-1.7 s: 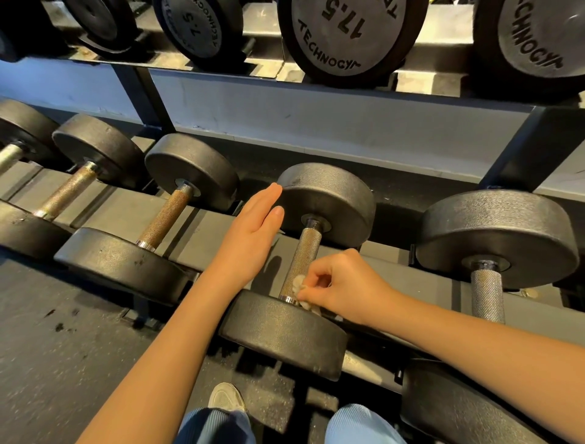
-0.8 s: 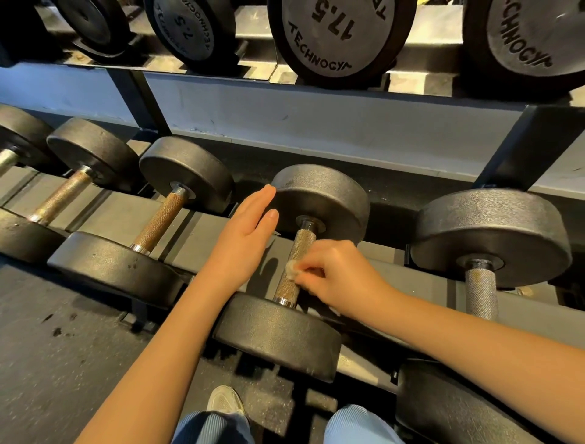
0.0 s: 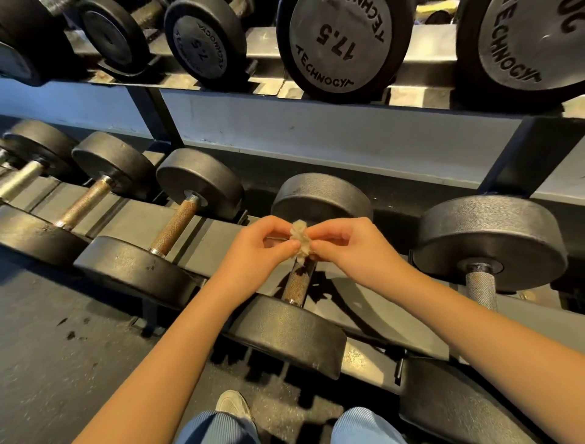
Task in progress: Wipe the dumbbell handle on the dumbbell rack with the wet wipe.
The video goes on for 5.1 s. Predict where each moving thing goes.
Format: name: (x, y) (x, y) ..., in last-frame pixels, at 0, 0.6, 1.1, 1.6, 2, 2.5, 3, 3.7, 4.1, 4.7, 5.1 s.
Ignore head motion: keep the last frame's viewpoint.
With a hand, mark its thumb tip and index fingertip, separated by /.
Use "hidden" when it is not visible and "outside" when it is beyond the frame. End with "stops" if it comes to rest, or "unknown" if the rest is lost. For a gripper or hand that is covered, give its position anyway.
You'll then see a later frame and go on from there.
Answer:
crumpled off-white wet wipe: (300, 240) (298, 244) (295, 272) (295, 277) (298, 269) (338, 279) (459, 296) (473, 281) (471, 301) (471, 321) (470, 343)
left hand: (300, 241)/(304, 231) (298, 242)/(301, 236) (295, 274)/(295, 275) (292, 276)/(290, 273) (295, 273)/(294, 267) (339, 269)/(330, 270) (458, 294)/(458, 288) (477, 274)/(481, 274) (471, 291)/(476, 292) (474, 311)/(473, 315) (476, 335)/(463, 333)
right hand: (306, 243)/(294, 233) (346, 224)/(342, 186) (344, 225)/(341, 185) (342, 227)/(340, 186) (340, 229)/(341, 185) (428, 257)/(425, 226) (504, 276)/(519, 218) (530, 291)/(529, 220) (524, 286)/(525, 219) (530, 277)/(522, 218) (532, 276)/(524, 218)

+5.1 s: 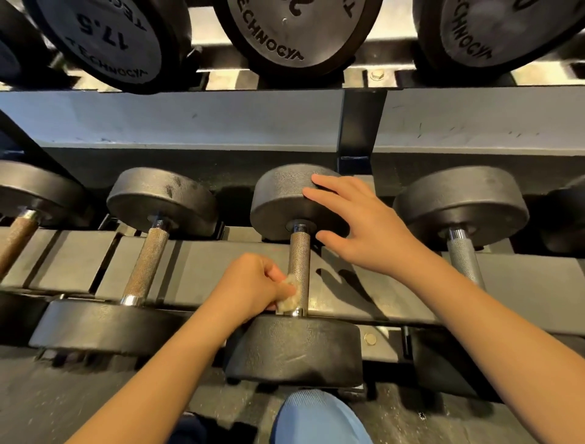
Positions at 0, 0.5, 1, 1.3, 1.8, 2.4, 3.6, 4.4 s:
crumpled off-white wet wipe: (289, 295) (295, 256) (313, 236) (295, 238) (294, 266) (298, 274) (301, 281) (336, 186)
left hand: (293, 287)/(283, 288) (296, 249)/(293, 251) (265, 205)/(270, 184) (267, 211)/(267, 186) (267, 213)/(267, 187) (268, 215)/(267, 188) (266, 216)/(265, 189) (257, 169)/(251, 144)
right hand: (314, 230)/(302, 182) (312, 225)/(309, 226) (322, 227)/(319, 229) (299, 243)/(296, 232) (298, 270)/(304, 274) (301, 277)/(302, 280) (297, 277)/(300, 273) (342, 181)/(334, 179)

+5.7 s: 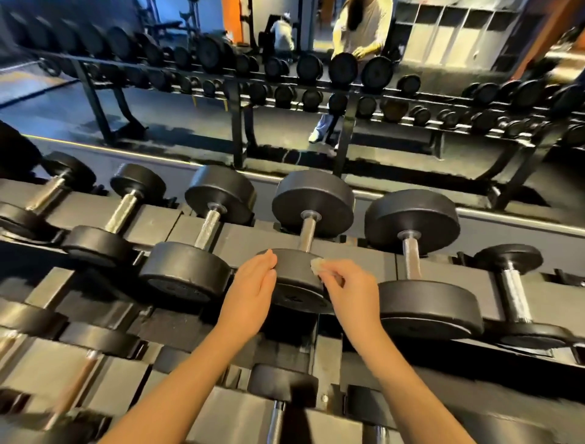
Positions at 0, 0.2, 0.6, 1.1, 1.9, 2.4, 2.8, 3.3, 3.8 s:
crumpled off-white wet wipe: (317, 265) (318, 265) (319, 256) (314, 227) (308, 237) (310, 247) (313, 233) (310, 228) (307, 248)
left hand: (273, 271)/(276, 251) (273, 258)/(280, 263) (289, 227)/(290, 225) (287, 201)/(277, 185) (299, 190)/(292, 169) stops
right hand: (319, 270)/(318, 264) (323, 269)/(317, 265) (322, 261)/(320, 256) (319, 228)/(317, 232) (310, 235)/(308, 236) (311, 247)/(310, 249) (314, 235)/(313, 242) (311, 230)/(310, 234) (311, 249)/(310, 242)

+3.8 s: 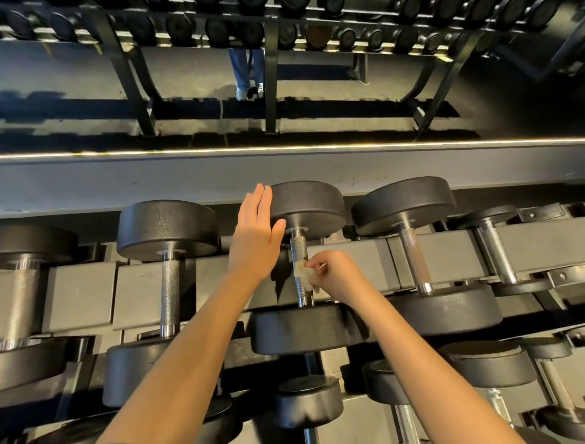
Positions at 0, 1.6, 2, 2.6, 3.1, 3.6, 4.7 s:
crumpled off-white wet wipe: (304, 274) (304, 266) (302, 262) (307, 249) (300, 249) (301, 264) (303, 281)
left hand: (278, 216)/(264, 183) (276, 220)/(262, 190) (307, 267)/(308, 256) (302, 242)/(300, 239) (294, 241)/(295, 238) (299, 257)/(295, 260) (298, 274)/(295, 282)
right hand: (310, 275)/(304, 264) (303, 272)/(312, 269) (296, 269)/(297, 264) (327, 265)/(321, 260) (329, 267)/(318, 277) (333, 270)/(320, 280) (333, 274)/(322, 282)

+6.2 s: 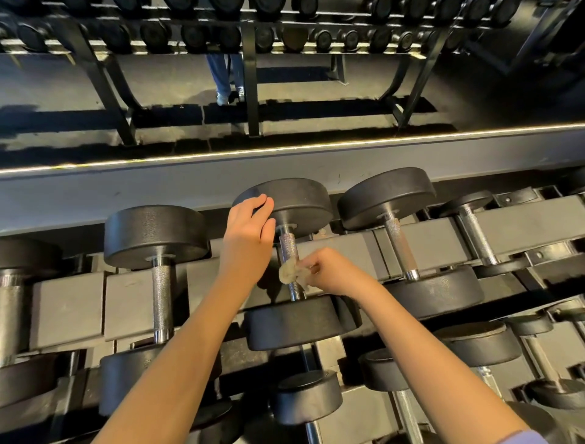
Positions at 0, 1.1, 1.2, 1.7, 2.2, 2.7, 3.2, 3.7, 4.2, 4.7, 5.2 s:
crumpled off-white wet wipe: (292, 272) (292, 256) (294, 275) (296, 262) (286, 248) (289, 256) (290, 285) (295, 271) (326, 262) (390, 249) (396, 233)
left hand: (266, 219)/(266, 199) (265, 220)/(264, 198) (270, 220)/(267, 196) (299, 270)/(297, 254) (285, 246)/(286, 241) (292, 251)/(289, 260) (300, 275)/(290, 281) (294, 262)/(283, 263) (327, 249)/(321, 255) (386, 242)/(384, 232) (396, 232)/(391, 230)
right hand: (301, 279)/(294, 276) (297, 263)/(301, 269) (298, 284)/(305, 285) (300, 258)/(296, 258) (320, 258)/(312, 266) (322, 258)/(317, 275) (323, 260)/(318, 276) (326, 261)/(321, 275) (405, 270)/(402, 267) (428, 260)/(425, 248) (444, 256)/(423, 248)

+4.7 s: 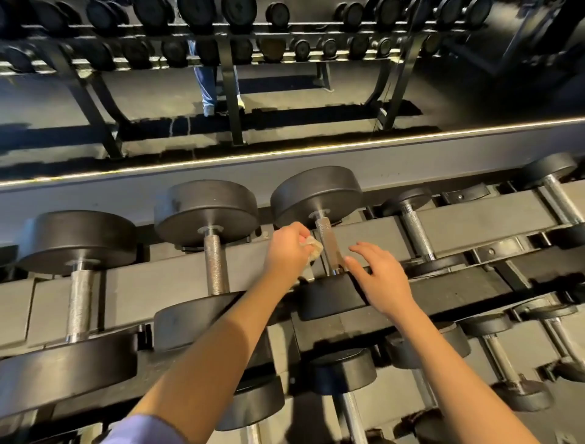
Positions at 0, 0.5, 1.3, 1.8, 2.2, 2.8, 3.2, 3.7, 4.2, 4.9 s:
crumpled off-white wet wipe: (313, 248) (327, 232) (331, 240) (334, 254) (342, 238) (324, 226) (329, 246) (333, 256) (334, 231) (329, 225)
left hand: (308, 241)/(308, 231) (325, 231)/(322, 229) (330, 235)/(328, 240) (336, 249)/(333, 251) (342, 231)/(340, 229) (305, 203)/(301, 182) stops
right hand: (344, 258)/(349, 245) (353, 252)/(346, 246) (354, 253)/(350, 248) (355, 253)/(347, 250) (346, 235)/(340, 232) (326, 231)/(332, 230) (334, 258)/(338, 253) (340, 263)/(344, 256) (345, 226)/(340, 230) (330, 228)/(335, 238)

